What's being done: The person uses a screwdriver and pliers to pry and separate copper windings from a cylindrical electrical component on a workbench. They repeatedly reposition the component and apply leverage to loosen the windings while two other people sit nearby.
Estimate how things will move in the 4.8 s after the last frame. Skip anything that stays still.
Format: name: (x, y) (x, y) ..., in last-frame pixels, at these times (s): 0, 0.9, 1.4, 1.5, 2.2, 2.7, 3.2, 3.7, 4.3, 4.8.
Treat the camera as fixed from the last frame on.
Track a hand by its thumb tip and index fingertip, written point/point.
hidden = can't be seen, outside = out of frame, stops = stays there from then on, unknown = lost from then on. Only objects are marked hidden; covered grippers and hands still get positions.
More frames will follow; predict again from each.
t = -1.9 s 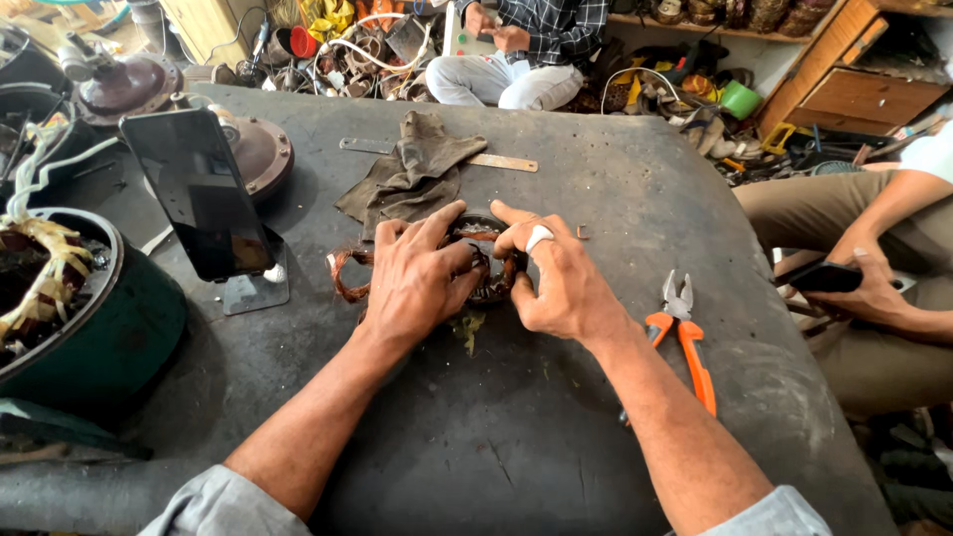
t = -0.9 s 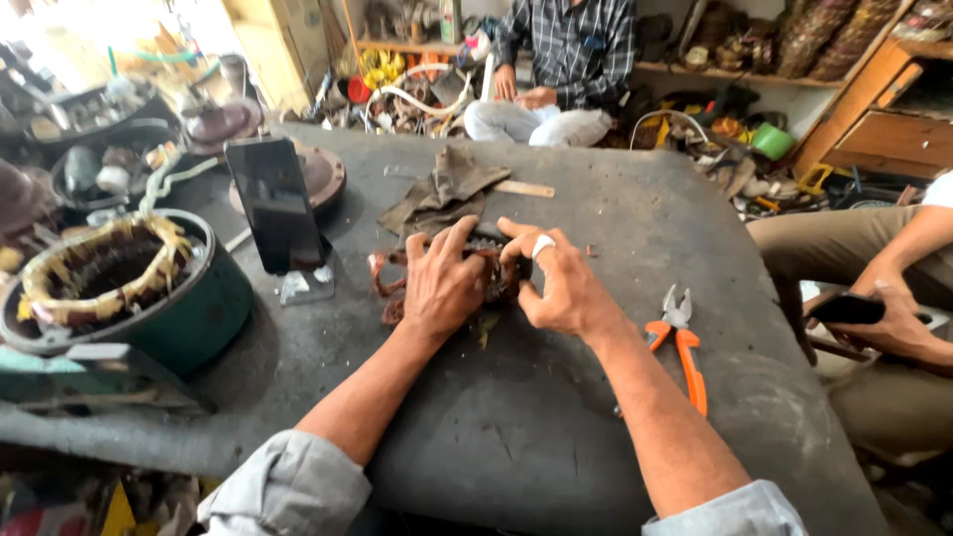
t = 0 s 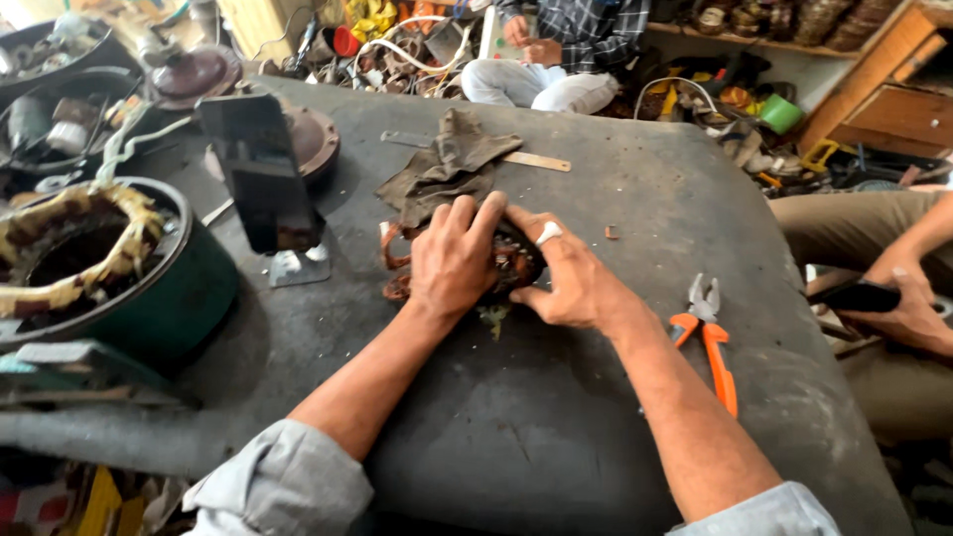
small motor stator with copper windings: (506, 262) (509, 263) (518, 281) (519, 281) (490, 256) stops
left hand: (490, 244)/(500, 196) (489, 264)/(509, 208) (502, 274)/(534, 230) (499, 275)/(537, 228) (478, 246)/(473, 199) (494, 263)/(453, 230) (477, 237)/(448, 224) (475, 236)/(448, 226) (482, 249)/(450, 234) (494, 258)/(485, 237)
right hand: (514, 298)/(510, 203) (545, 234)/(521, 231) (537, 271)/(540, 235) (532, 263)/(540, 235) (555, 240)/(551, 233) (540, 283)/(536, 271) (501, 306)/(488, 280) (516, 326)/(502, 317) (520, 323)/(505, 308) (517, 268)/(530, 235)

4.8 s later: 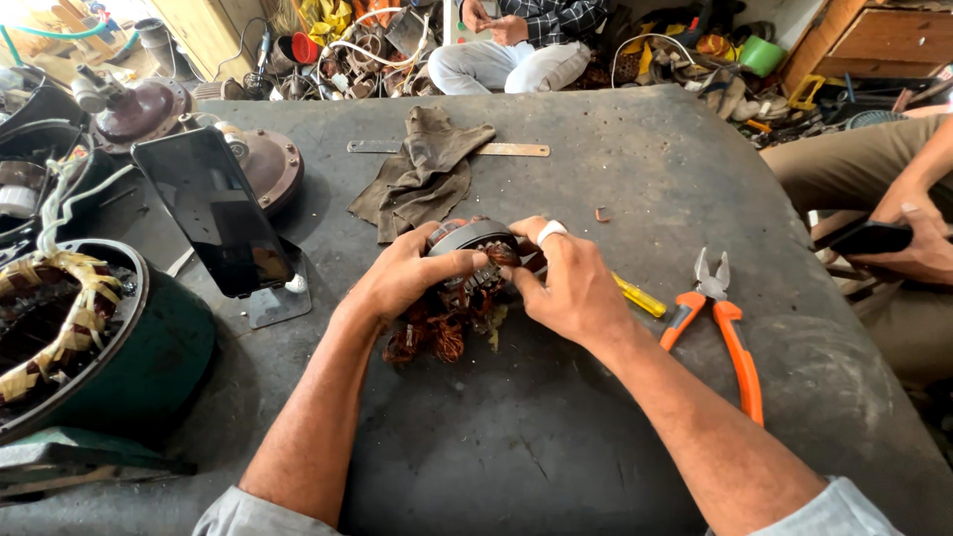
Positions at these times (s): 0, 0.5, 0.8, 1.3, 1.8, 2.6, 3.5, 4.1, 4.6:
small motor stator with copper windings: (474, 262) (476, 267) (479, 265) (471, 279) (467, 264) (503, 268) (525, 243) (516, 260) (465, 279)
left hand: (481, 263)/(470, 238) (491, 246)/(473, 245) (488, 244)/(470, 236) (446, 223)/(428, 264) (421, 281)/(452, 254) (446, 279)/(464, 258) (475, 268)/(476, 251) (476, 259)/(469, 252) (460, 302)/(469, 231)
right hand: (507, 268)/(516, 232) (522, 271)/(522, 239) (522, 272)/(519, 239) (515, 285)/(488, 223) (518, 262)/(494, 209) (534, 271)/(503, 206) (550, 258)/(535, 200) (522, 262)/(510, 204) (538, 252)/(542, 215)

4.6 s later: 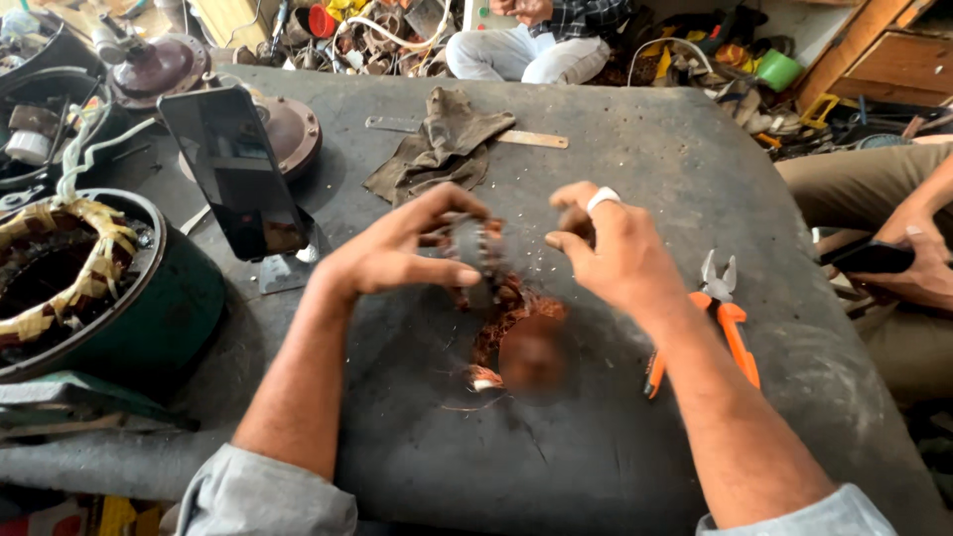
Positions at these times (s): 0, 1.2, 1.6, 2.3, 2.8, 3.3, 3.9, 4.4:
small motor stator with copper windings: (478, 262) (486, 262) (471, 266) (462, 266) (472, 268) (470, 262) (474, 262) (459, 266)
yellow-handled screwdriver: (631, 285) (631, 285) (631, 285) (631, 285) (631, 285) (631, 285) (637, 314) (548, 296)
left hand: (472, 283)/(485, 215) (503, 219)/(470, 248) (477, 222)/(444, 258) (463, 214)/(455, 246) (488, 214)/(472, 256) (482, 205)/(469, 251) (463, 204)/(458, 203) (451, 205)/(442, 222)
right hand: (551, 242)/(557, 206) (480, 297)/(494, 286) (491, 310)/(499, 299) (505, 290)/(513, 280) (515, 301)/(516, 297) (499, 290)/(508, 284) (621, 278)/(611, 256) (544, 306)/(523, 286)

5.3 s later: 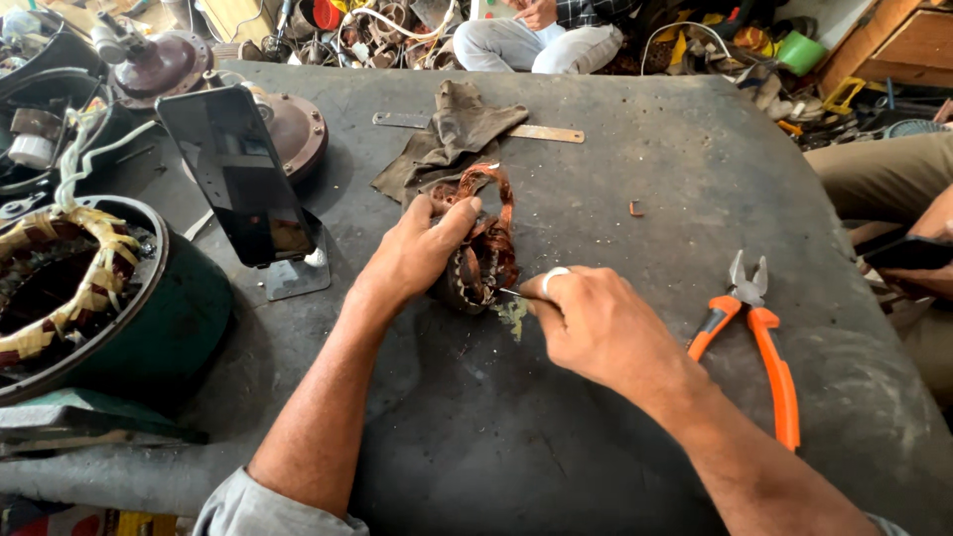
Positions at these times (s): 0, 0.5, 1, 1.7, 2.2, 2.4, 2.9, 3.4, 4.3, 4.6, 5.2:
small motor stator with copper windings: (475, 268) (474, 266) (456, 255) (496, 273) (495, 279) (497, 280) (497, 277) (495, 272) (491, 265) (493, 268) (501, 269)
yellow-handled screwdriver: (529, 299) (527, 303) (515, 300) (554, 302) (631, 305) stops
left hand: (471, 206)/(446, 217) (468, 205)/(455, 222) (438, 190)/(451, 204) (489, 220)/(481, 209) (502, 217)/(491, 209) (508, 220)/(494, 213) (507, 217)/(495, 213) (503, 213)/(492, 210) (490, 204)/(481, 215) (489, 200)/(480, 213) (502, 209)/(492, 210)
right hand: (536, 303)/(527, 294) (525, 303)/(527, 294) (506, 308)/(516, 293) (556, 309)/(558, 311) (529, 305)/(516, 289) (540, 303)/(525, 284) (523, 298)/(519, 280) (511, 292)/(504, 282) (515, 286)/(510, 280) (516, 281)/(512, 259) (528, 270)/(536, 230)

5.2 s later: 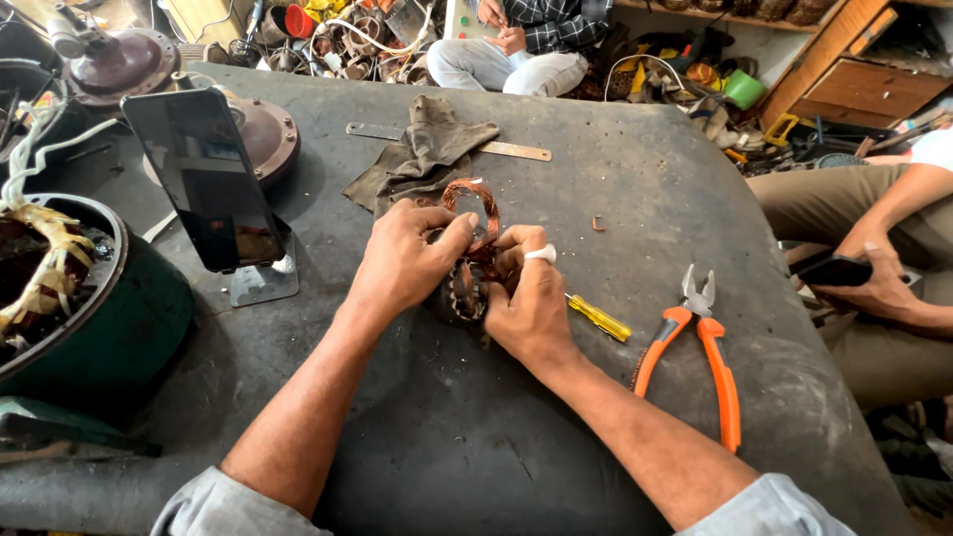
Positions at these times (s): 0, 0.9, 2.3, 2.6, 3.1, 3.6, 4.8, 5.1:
small motor stator with copper windings: (469, 278) (474, 283) (475, 276) (481, 277) stops
orange-handled pliers: (694, 326) (694, 326) (678, 323) (705, 324) (500, 439) (472, 384) (631, 394) (623, 362)
left hand: (471, 221)/(461, 222) (483, 231)/(474, 218) (477, 226)/(471, 225) (490, 237)/(486, 233) (496, 243)/(489, 237) (492, 240)/(486, 231) (507, 253)/(504, 245) (497, 233)/(489, 234)
right hand: (495, 280)/(504, 242) (498, 273)/(515, 244) (617, 358)/(678, 321) (691, 362)/(718, 371) (589, 494)/(554, 489) (545, 433)/(519, 418) (683, 467)/(673, 424) (619, 374)/(616, 339)

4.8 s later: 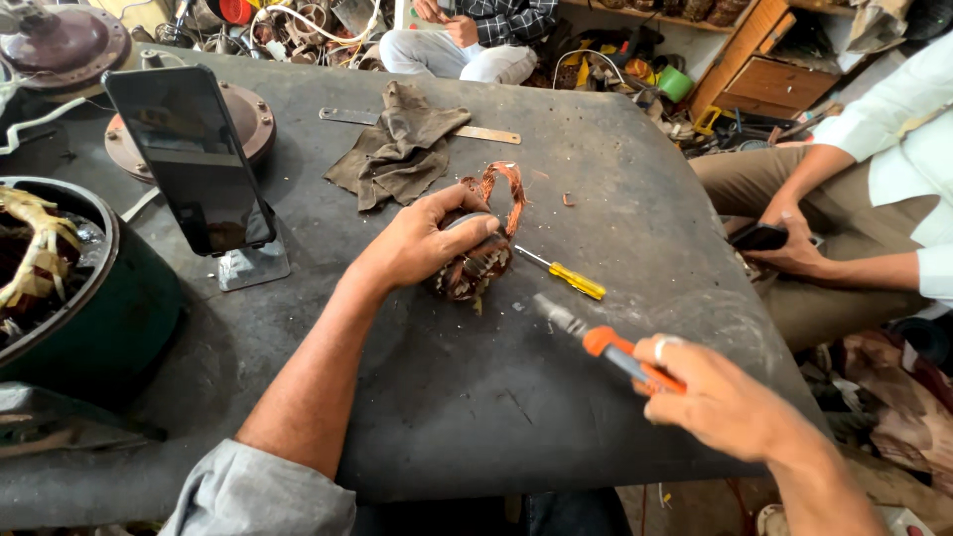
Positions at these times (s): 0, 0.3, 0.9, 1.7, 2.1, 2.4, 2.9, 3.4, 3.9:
orange-handled pliers: (608, 344) (605, 310) (663, 314) stops
left hand: (490, 227)/(485, 220) (481, 208)/(470, 211) (466, 216)/(459, 212) (478, 227)/(451, 191) (470, 222)/(461, 202) (466, 220)/(472, 210) (472, 221)/(477, 215) (465, 224)/(473, 232) (473, 233)/(476, 214)
right hand: (650, 407)/(639, 373) (593, 331)/(589, 301) (464, 288)/(468, 263) (479, 268)/(499, 203) (478, 266)/(465, 200) (477, 259)/(464, 201) (484, 264)/(468, 193) (478, 269)/(467, 194) (469, 280)/(467, 196)

